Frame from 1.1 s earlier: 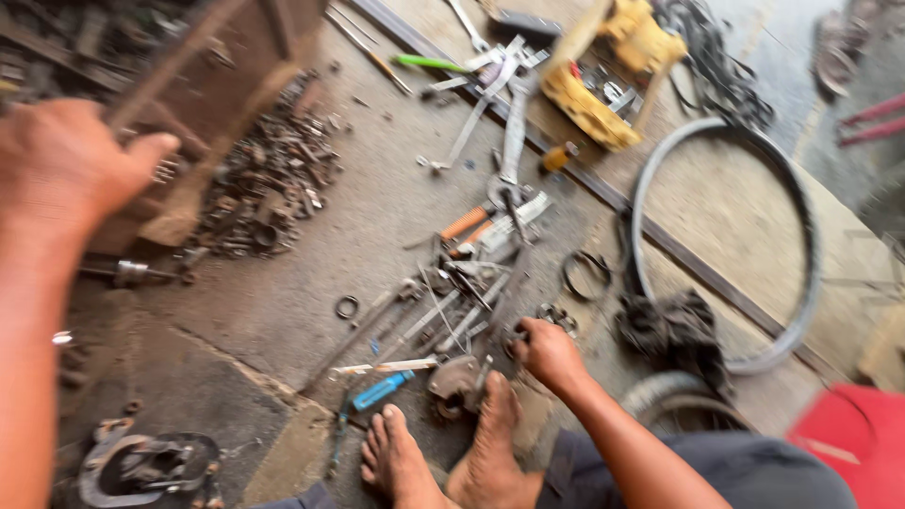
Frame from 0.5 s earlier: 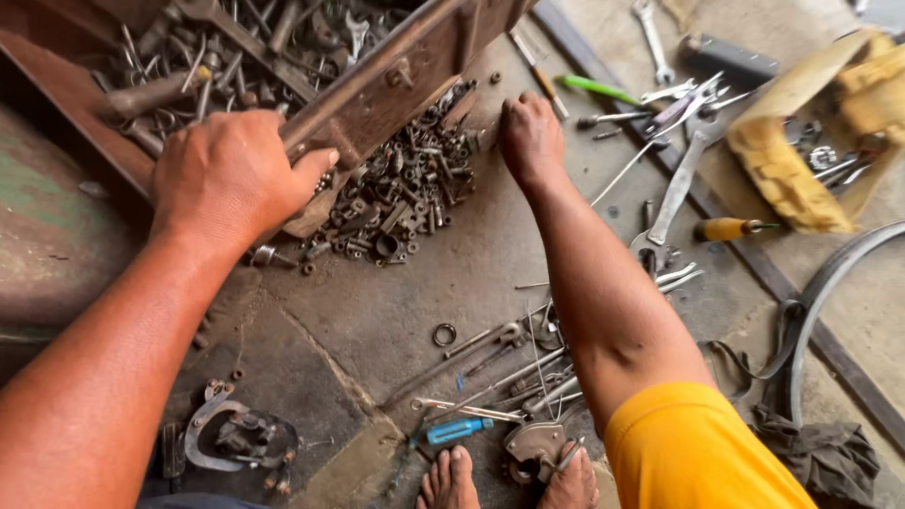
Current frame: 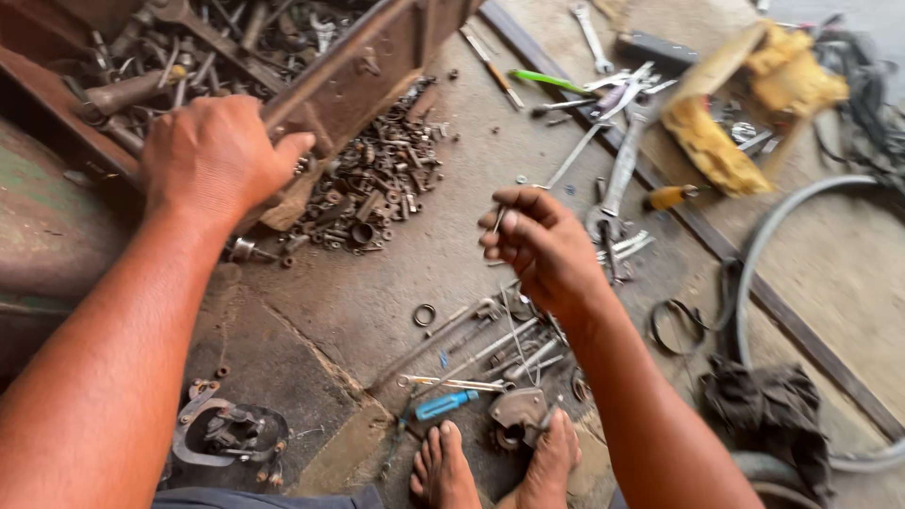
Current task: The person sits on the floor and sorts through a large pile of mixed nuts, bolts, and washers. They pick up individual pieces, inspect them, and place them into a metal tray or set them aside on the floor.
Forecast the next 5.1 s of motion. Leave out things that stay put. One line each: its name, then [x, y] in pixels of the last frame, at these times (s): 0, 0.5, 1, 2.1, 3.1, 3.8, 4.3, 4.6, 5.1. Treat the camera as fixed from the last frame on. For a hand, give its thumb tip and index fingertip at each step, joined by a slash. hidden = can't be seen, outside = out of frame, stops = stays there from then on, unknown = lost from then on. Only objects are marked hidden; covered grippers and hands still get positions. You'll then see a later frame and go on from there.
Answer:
small metal bolt: [499, 221] [591, 368] hidden hidden hidden hidden [648, 468] [649, 481] [641, 481]
blue-handled screwdriver: [443, 404] [443, 404] [443, 404] [443, 404] [443, 404] [432, 403] [425, 402] [420, 402] [464, 387]
orange-handled tool: [541, 263] [541, 263] [541, 263] [541, 263] [541, 263] [541, 263] [541, 263] [558, 265] [589, 280]
bunch of metal rods and wrenches: [502, 346] [502, 346] [502, 346] [502, 346] [502, 346] [502, 346] [520, 355] [512, 338] [541, 335]
silver pliers: [582, 280] [582, 280] [582, 280] [582, 280] [582, 280] [582, 280] [582, 280] [590, 288] [611, 295]
thin tester screwdriver: [455, 383] [455, 383] [455, 383] [455, 383] [455, 383] [488, 399] hidden hidden hidden
left hand: [308, 144]/[249, 139] [296, 146]/[228, 140] [524, 394]/[501, 387] [537, 436]/[519, 427] [542, 453]/[524, 446] [513, 424]/[512, 411] [512, 420]/[542, 406] [505, 395]/[539, 377] [545, 304]/[552, 289]
right hand: [511, 218]/[502, 199] [592, 382]/[636, 322] [547, 452]/[547, 433] [551, 425]/[571, 404] [610, 431]/[599, 414] [586, 408]/[589, 411] [653, 473]/[636, 460] [654, 483]/[637, 472] [646, 476]/[633, 467]

